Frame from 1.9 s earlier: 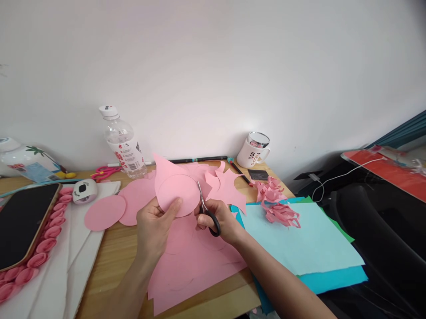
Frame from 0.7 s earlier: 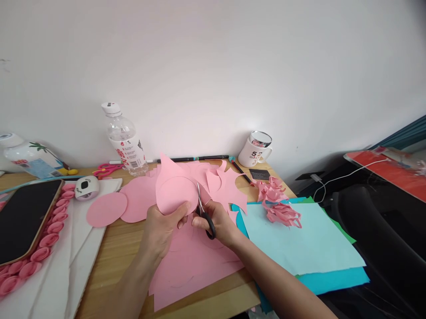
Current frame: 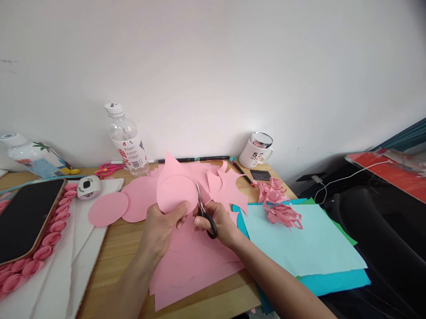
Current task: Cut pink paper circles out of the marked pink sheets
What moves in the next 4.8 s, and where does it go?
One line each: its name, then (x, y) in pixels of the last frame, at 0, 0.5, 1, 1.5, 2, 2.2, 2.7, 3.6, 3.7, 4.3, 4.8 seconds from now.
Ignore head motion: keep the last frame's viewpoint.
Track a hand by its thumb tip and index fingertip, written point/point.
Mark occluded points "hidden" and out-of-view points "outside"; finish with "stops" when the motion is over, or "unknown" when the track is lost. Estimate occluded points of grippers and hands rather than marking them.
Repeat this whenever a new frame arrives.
left hand: (191, 204)/(179, 218) (189, 199)/(188, 204) (195, 205)/(193, 215) (194, 205)/(189, 220) (191, 206)/(190, 217) (192, 206)/(191, 217) (191, 205)/(189, 216) (194, 207)/(189, 223) (193, 207)/(188, 223) (192, 207)/(184, 223) (192, 205)/(184, 221)
right hand: (189, 220)/(196, 222) (188, 224)/(196, 224) (191, 227)/(193, 223) (189, 226)/(193, 220) (190, 225)/(192, 219) (192, 225)/(192, 219) (191, 224)/(195, 217) (194, 226)/(194, 212) (194, 226)/(195, 212) (192, 225)/(195, 216) (190, 222)/(196, 217)

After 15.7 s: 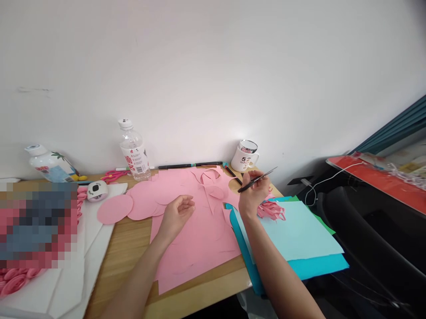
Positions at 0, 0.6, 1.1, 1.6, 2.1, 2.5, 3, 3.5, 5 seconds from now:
black-handled scissors: (254, 181) (226, 197) (227, 198) (230, 198) (229, 200) (230, 199) (230, 195) (244, 175) (210, 223)
pink sheet remnant with circular cutouts: (220, 189) (220, 189) (220, 189) (220, 189) (220, 189) (213, 188) (215, 186) (215, 170) (178, 192)
left hand: (195, 208)/(193, 199) (193, 208)/(194, 203) (193, 212)/(197, 202) (192, 212)/(197, 202) (193, 213)/(198, 202) (193, 213)/(198, 202) (193, 214)/(199, 203) (199, 210)/(198, 198) (182, 194)/(181, 204)
right hand: (247, 175)/(252, 174) (232, 200)/(227, 198) (233, 198)/(228, 197) (234, 197)/(229, 195) (236, 200)/(228, 196) (237, 202)/(228, 196) (237, 199)/(228, 194) (236, 181)/(239, 173) (194, 227)/(203, 219)

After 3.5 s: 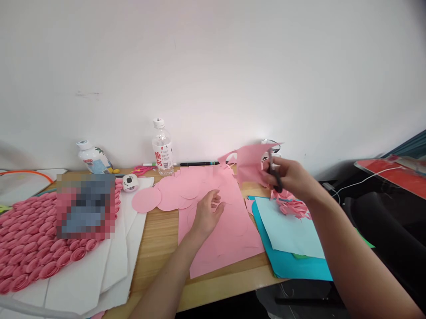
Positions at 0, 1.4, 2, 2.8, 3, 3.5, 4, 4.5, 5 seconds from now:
black-handled scissors: (273, 170) (237, 216) (262, 179) (221, 204) (219, 207) (225, 200) (224, 199) (228, 199) (228, 198)
pink sheet remnant with circular cutouts: (252, 162) (213, 184) (211, 185) (191, 174) (191, 174) (205, 177) (205, 178) (209, 179) (209, 179)
left hand: (223, 203)/(221, 192) (210, 187)/(208, 196) (209, 187)/(206, 199) (195, 180)/(193, 195) (197, 182)/(195, 189) (214, 191)/(207, 202) (215, 192)/(207, 203) (221, 196)/(209, 205) (220, 198)/(211, 203)
right hand: (264, 176)/(268, 169) (221, 218)/(228, 211) (248, 174)/(251, 175) (212, 214)/(212, 207) (212, 220)/(211, 210) (219, 206)/(220, 206) (213, 201)/(218, 205) (214, 202)/(226, 201) (216, 199)/(225, 202)

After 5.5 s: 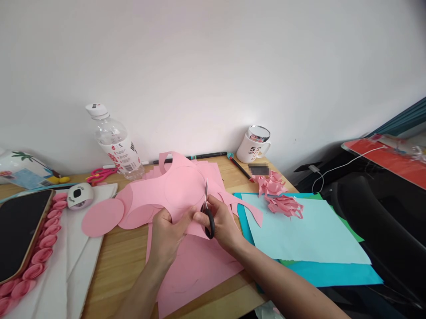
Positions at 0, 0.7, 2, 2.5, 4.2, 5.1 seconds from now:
black-handled scissors: (208, 212) (207, 209) (207, 209) (207, 207) (210, 203) (199, 216)
left hand: (198, 213)/(190, 215) (196, 210)/(185, 218) (189, 204)/(185, 220) (188, 205)/(184, 224) (180, 222)/(180, 189) (183, 203)/(176, 195)
right hand: (190, 216)/(203, 213) (191, 214)/(201, 213) (190, 218)/(201, 218) (190, 215)/(199, 215) (196, 202)/(198, 208) (183, 224)/(189, 214)

